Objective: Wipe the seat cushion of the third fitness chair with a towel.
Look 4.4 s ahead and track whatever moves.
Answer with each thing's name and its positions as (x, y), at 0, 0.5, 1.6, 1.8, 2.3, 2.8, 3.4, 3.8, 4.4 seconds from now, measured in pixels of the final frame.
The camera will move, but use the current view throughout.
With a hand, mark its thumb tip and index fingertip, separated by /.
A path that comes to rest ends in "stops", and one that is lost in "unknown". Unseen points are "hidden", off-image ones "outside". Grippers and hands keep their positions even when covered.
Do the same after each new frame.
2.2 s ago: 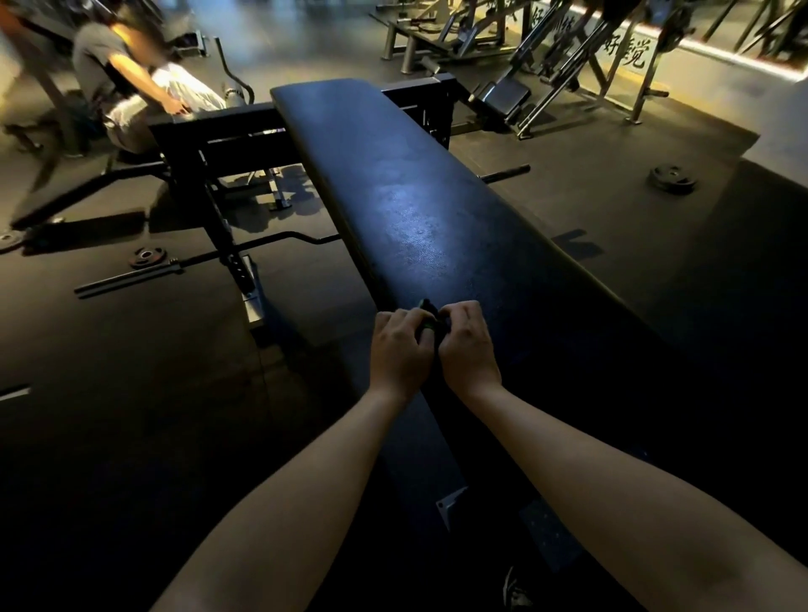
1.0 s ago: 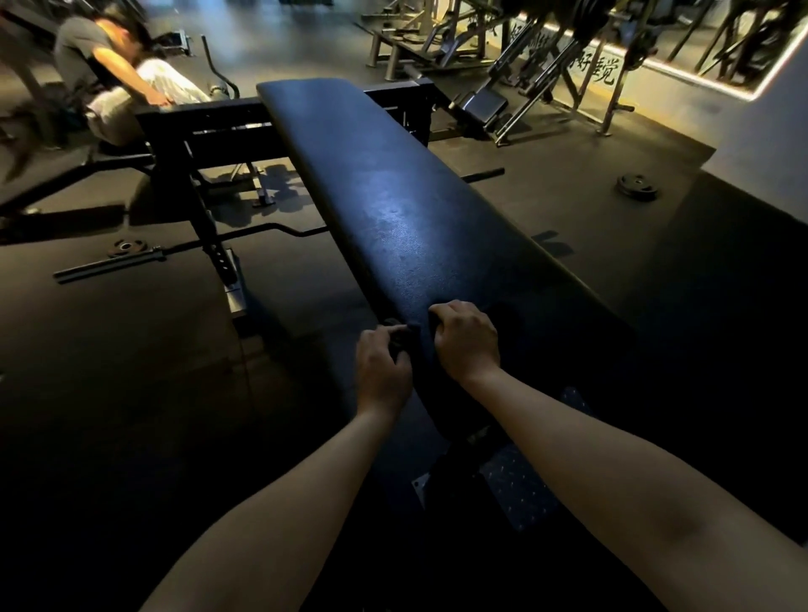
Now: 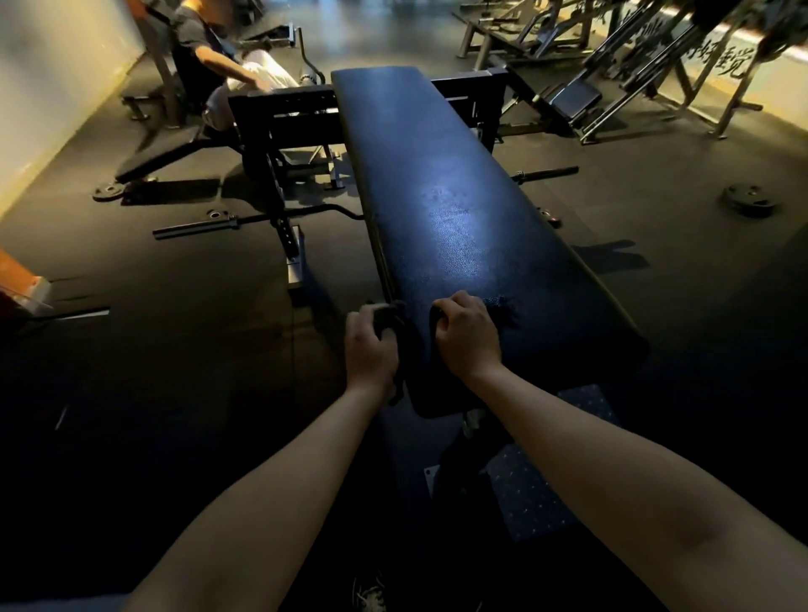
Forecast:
dark towel with green side: (389, 322) (405, 357) (429, 310) (403, 316) (450, 295) (473, 284) (488, 284) (443, 282) (497, 291)
left hand: (386, 324)/(387, 313) (403, 360)/(402, 364) (430, 335)/(391, 308) (424, 341)/(389, 309) (433, 332)/(388, 289) (433, 333)/(390, 286) (433, 334)/(400, 285) (433, 331)/(401, 285) (472, 315)/(450, 279)
right hand: (445, 316)/(435, 311) (450, 325)/(434, 318) (442, 307)/(421, 294) (419, 312)/(396, 300) (456, 300)/(453, 285) (483, 283)/(475, 278) (502, 290)/(493, 278) (457, 281)/(442, 274) (508, 288)/(497, 280)

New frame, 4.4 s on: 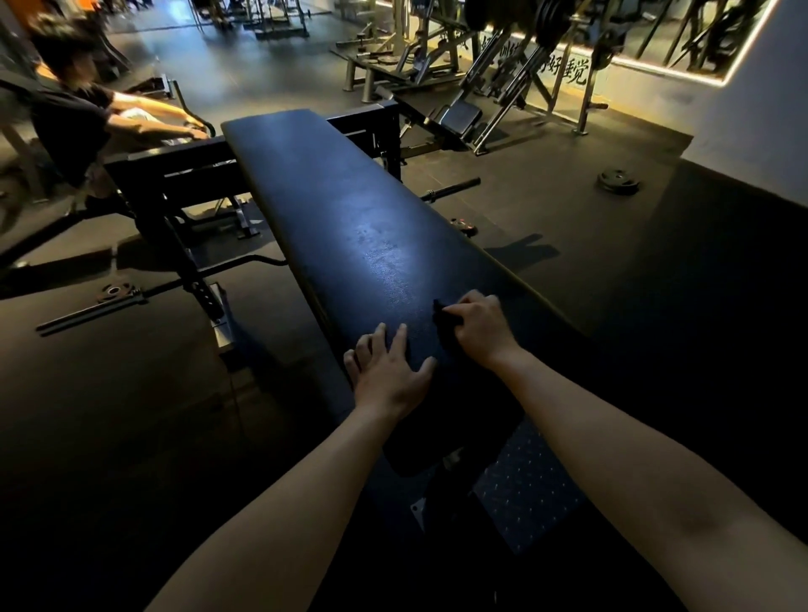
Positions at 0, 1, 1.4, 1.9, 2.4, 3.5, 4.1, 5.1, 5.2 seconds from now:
dark towel with green side: (446, 323) (470, 328) (519, 291) (460, 310) (422, 331) (544, 302) (542, 306) (536, 300) (542, 304)
left hand: (429, 355)/(398, 321) (489, 339)/(454, 317) (495, 335)/(445, 309) (493, 335)/(427, 313) (475, 337)/(411, 319) (508, 343)/(472, 319) (558, 334)/(525, 305) stops
right hand: (456, 318)/(443, 311) (485, 321)/(465, 316) (532, 287)/(514, 284) (471, 304)/(457, 302) (423, 314)/(399, 320) (562, 299)/(538, 293) (565, 309)/(545, 296) (552, 306)/(541, 298) (557, 305)/(547, 302)

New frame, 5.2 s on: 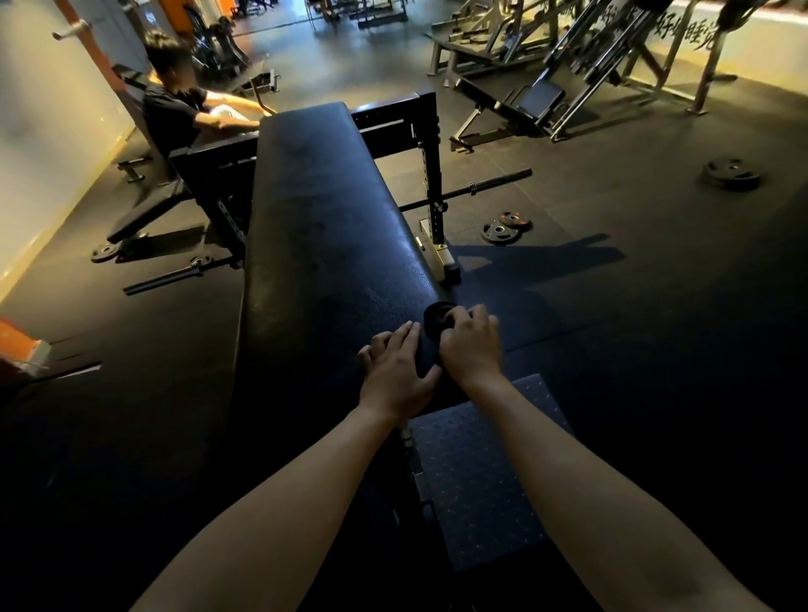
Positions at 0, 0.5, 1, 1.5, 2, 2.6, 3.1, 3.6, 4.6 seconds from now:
dark towel with green side: (439, 321) (335, 321) (372, 284) (343, 291) (310, 330) (267, 362) (250, 379) (184, 401) (162, 441)
left hand: (435, 361)/(414, 319) (313, 355)/(293, 333) (311, 357)/(289, 331) (281, 358)/(261, 328) (269, 372)/(255, 335) (263, 382)/(252, 344) (244, 397)/(248, 364) (168, 399)/(177, 392) (130, 451)/(140, 447)
right hand: (451, 323)/(451, 318) (341, 320)/(330, 317) (371, 298)/(374, 288) (342, 310)/(346, 298) (317, 345)/(317, 328) (275, 370)/(277, 357) (249, 388)/(257, 379) (182, 401)/(190, 379) (195, 426)/(190, 414)

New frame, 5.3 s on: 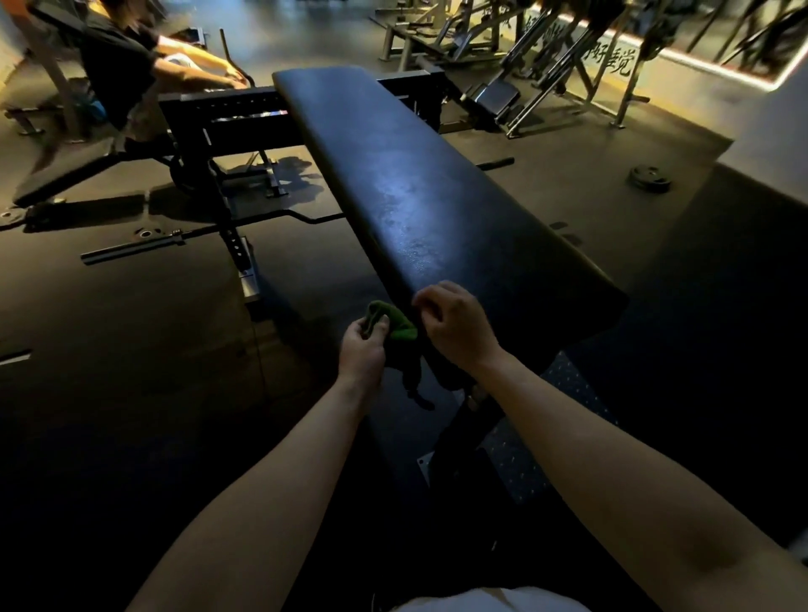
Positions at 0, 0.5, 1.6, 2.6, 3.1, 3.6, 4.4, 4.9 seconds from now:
dark towel with green side: (395, 336) (418, 306) (436, 356) (449, 312) (472, 320) (453, 343) (509, 308) (469, 320)
left hand: (384, 316)/(380, 320) (441, 320)/(443, 309) (441, 357)/(434, 356) (463, 330)/(451, 311) (500, 355)/(506, 326) (482, 376)/(420, 325) (491, 353)/(443, 309) (499, 348)/(448, 309)
right hand: (426, 310)/(416, 305) (468, 314)/(461, 306) (481, 321)/(464, 316) (496, 308)/(478, 287) (496, 298)/(484, 284) (467, 345)/(446, 329) (528, 312)/(508, 300) (497, 329)/(474, 316)

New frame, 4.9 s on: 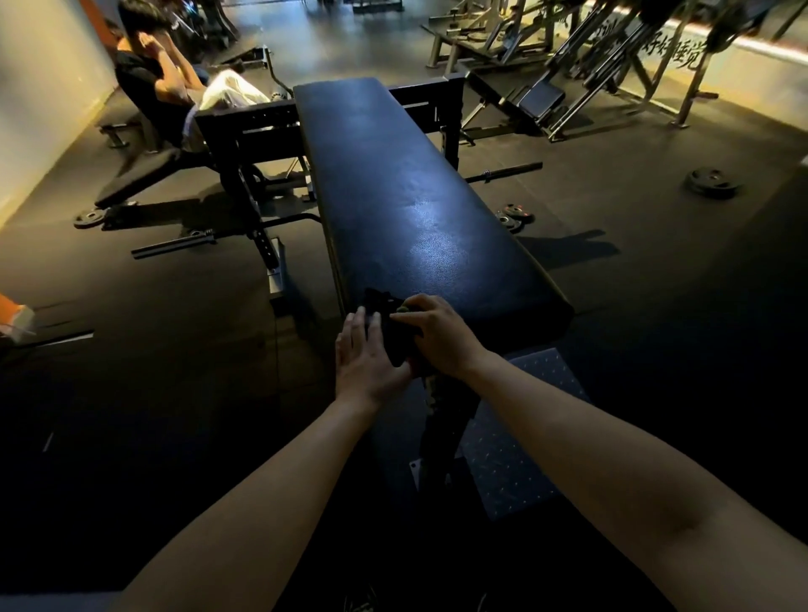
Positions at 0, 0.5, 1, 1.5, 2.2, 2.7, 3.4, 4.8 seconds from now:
dark towel with green side: (389, 322) (401, 326) (495, 291) (491, 296) (513, 271) (567, 303) (485, 338) (457, 352)
left hand: (413, 351)/(372, 310) (414, 349)/(377, 311) (436, 347)/(404, 304) (469, 335)/(450, 299) (511, 319)/(494, 286) (514, 322)/(494, 289) (394, 340)/(393, 312) (385, 340)/(380, 324)
right hand: (417, 332)/(395, 318) (414, 328)/(392, 313) (509, 298)/(492, 292) (498, 309)/(482, 298) (529, 274)/(508, 261) (565, 304)/(564, 295) (466, 343)/(479, 325) (441, 345)/(456, 337)

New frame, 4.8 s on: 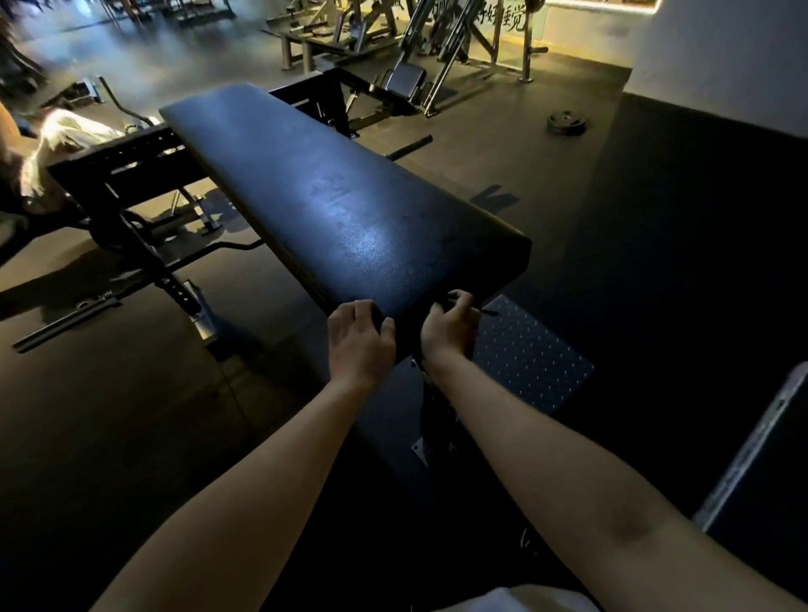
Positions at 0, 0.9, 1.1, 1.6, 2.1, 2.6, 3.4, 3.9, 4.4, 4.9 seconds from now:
dark towel with green side: (452, 307) (524, 260) (520, 252) (512, 249) (520, 225) (492, 214) (542, 240) (490, 279) (408, 322) (458, 298)
left hand: (385, 317)/(372, 305) (491, 255)/(479, 245) (493, 248)/(480, 243) (502, 241)/(484, 233) (498, 232)/(479, 222) (489, 228)/(465, 223) (515, 229)/(491, 225) (479, 274)/(467, 270) (422, 324)/(403, 363) (474, 299)/(450, 314)
right hand: (436, 305)/(445, 295) (527, 261)/(532, 252) (531, 248)/(526, 241) (507, 224)/(503, 231) (521, 213)/(520, 202) (488, 214)/(483, 215) (532, 229)/(531, 235) (503, 261)/(477, 265) (480, 287)/(450, 277) (487, 258)/(468, 258)

